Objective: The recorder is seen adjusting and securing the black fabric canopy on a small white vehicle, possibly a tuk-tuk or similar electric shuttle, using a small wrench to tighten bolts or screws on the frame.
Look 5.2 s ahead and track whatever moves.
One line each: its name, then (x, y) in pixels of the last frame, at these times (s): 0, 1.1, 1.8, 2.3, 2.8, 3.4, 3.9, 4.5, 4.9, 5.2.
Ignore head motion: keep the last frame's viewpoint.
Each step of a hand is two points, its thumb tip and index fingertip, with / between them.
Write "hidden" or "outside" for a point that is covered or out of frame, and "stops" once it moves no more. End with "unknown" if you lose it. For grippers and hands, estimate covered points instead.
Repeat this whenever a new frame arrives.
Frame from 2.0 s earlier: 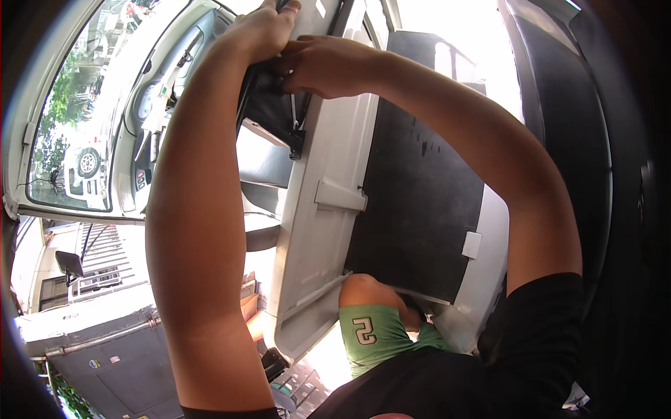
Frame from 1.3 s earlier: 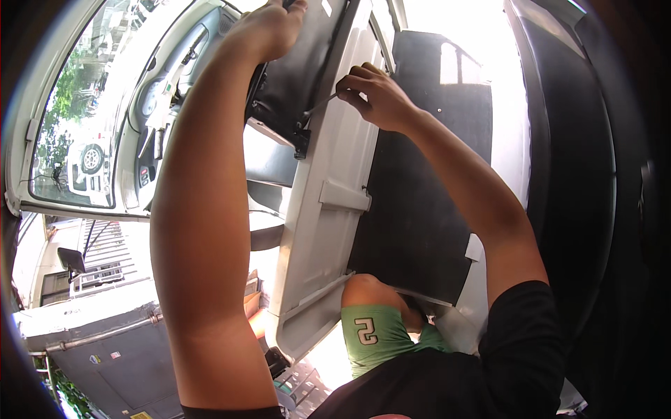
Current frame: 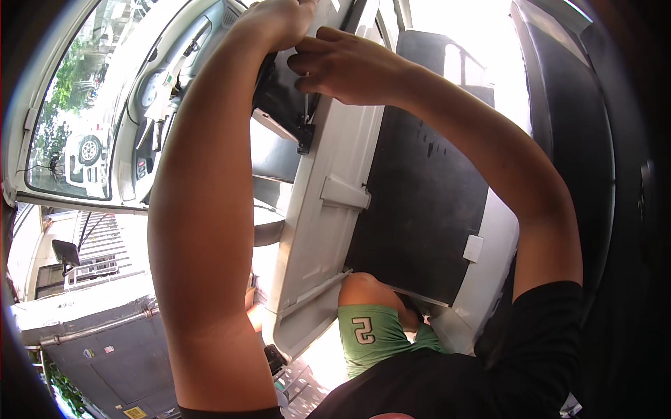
small silver wrench: (306, 103) (423, 70) (575, 164) (567, 175) (572, 182) (585, 94) (578, 90) (560, 66) (556, 58) (522, 28)
left hand: outside (317, 1)/outside (304, 27)/(284, 3) (288, 34)/(275, 13) (286, 52)/(267, 33) (259, 103)/(235, 70) (311, 55)/(260, 65) (279, 21)/(247, 70) (518, 119)/(502, 101) (554, 188)/(546, 171)
right hand: (320, 87)/(308, 85) (446, 80)/(449, 83) (574, 172)/(573, 179) (564, 177)/(565, 188) (566, 185)/(570, 194) (577, 95)/(584, 106) (571, 92)/(579, 103) (562, 68)/(564, 74) (558, 64)/(563, 65) (566, 78)/(566, 77)

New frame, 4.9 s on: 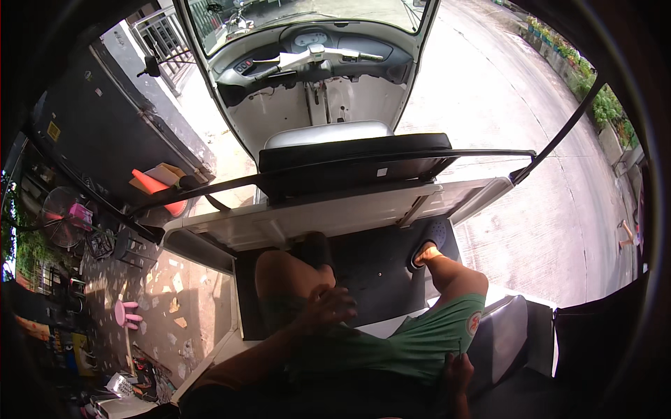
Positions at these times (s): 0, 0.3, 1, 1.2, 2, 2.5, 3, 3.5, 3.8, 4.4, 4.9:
small silver wrench: (460, 349) (462, 313) (452, 198) (456, 182) (439, 172) (422, 164) (426, 174) (429, 173) (423, 179) (432, 180) (432, 178)
left hand: (351, 322)/(356, 307) (334, 367)/(342, 358) (395, 250)/(392, 249) (404, 218)/(401, 217) (393, 195)/(393, 194) (384, 113)/(382, 110) (441, 141)/(437, 134) (438, 143)/(434, 134) (445, 148)/(437, 139) (445, 149)/(445, 136) (440, 146)/(441, 135)
right hand: (454, 352)/(458, 357) (443, 361)/(445, 362) (464, 207)/(464, 204) (464, 193)/(463, 188) (440, 177)/(436, 173) (417, 170)/(409, 170) (423, 181)/(414, 182) (428, 179)/(420, 180) (421, 180)/(410, 181) (429, 183)/(422, 180) (432, 177)/(425, 174)

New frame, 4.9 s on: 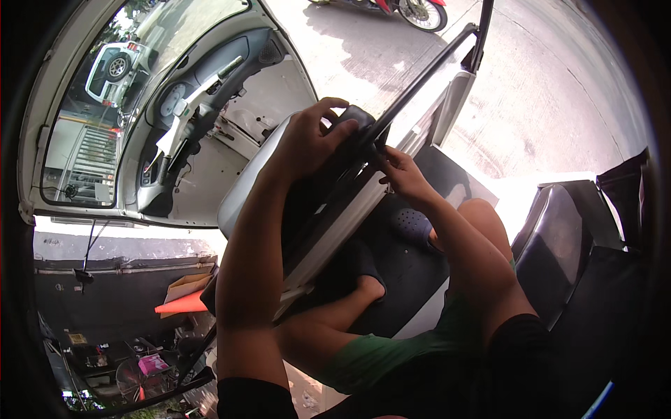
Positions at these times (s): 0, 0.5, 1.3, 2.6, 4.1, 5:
small silver wrench: (377, 152) (359, 157) (355, 162) (355, 157) (381, 174) (365, 178)
right hand: (376, 154)/(367, 152) (363, 161)/(358, 169) (352, 176)/(343, 185) (362, 166)/(356, 177) (391, 182)/(385, 187) (363, 187)/(361, 195)

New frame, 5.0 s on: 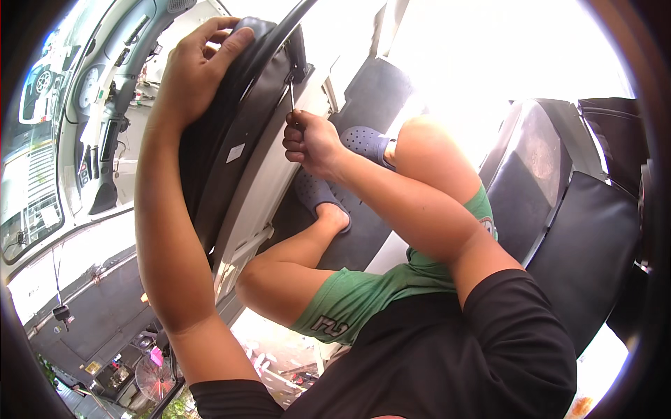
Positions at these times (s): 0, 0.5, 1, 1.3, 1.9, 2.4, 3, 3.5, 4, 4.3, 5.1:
right hand: (293, 113)/(291, 122) (292, 107)/(287, 120) (290, 106)/(277, 118) (285, 97)/(275, 105) (303, 107)/(294, 124) (296, 109)/(288, 125) (289, 96)/(278, 105) (294, 98)/(286, 110) (283, 117)/(274, 135) (288, 114)/(281, 131) (296, 110)/(285, 126)

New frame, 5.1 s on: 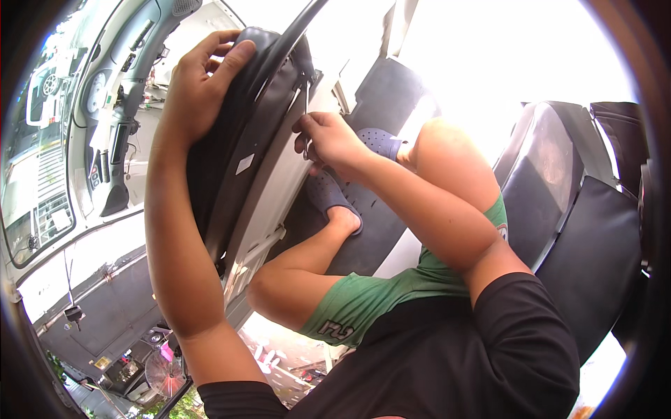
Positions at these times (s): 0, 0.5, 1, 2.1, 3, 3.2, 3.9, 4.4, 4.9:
small silver wrench: (307, 106) (309, 104) (316, 99) (299, 107) (312, 104) (314, 102) (300, 112) (305, 107) (293, 105)
right hand: (305, 117)/(294, 133) (312, 119)/(312, 124) (322, 111)/(327, 115) (292, 119)/(284, 136) (317, 117)/(316, 123) (320, 114)/(323, 120) (292, 121)/(280, 143) (301, 119)/(297, 139) (292, 100)/(279, 115)

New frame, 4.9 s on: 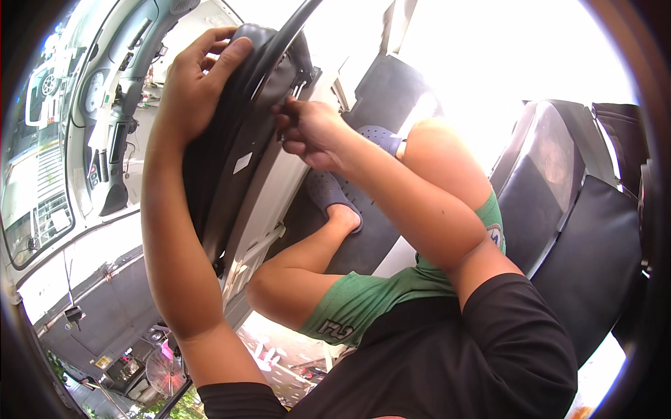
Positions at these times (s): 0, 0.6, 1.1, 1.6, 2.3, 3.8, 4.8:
small silver wrench: (290, 103) (301, 105) (302, 106) (310, 101) (306, 105) stops
right hand: (289, 98)/(276, 113) (294, 115)/(292, 138) (297, 106)/(282, 124) (312, 114)/(314, 123) (308, 117)/(308, 130) (301, 115)/(301, 137) (298, 113)/(298, 137)

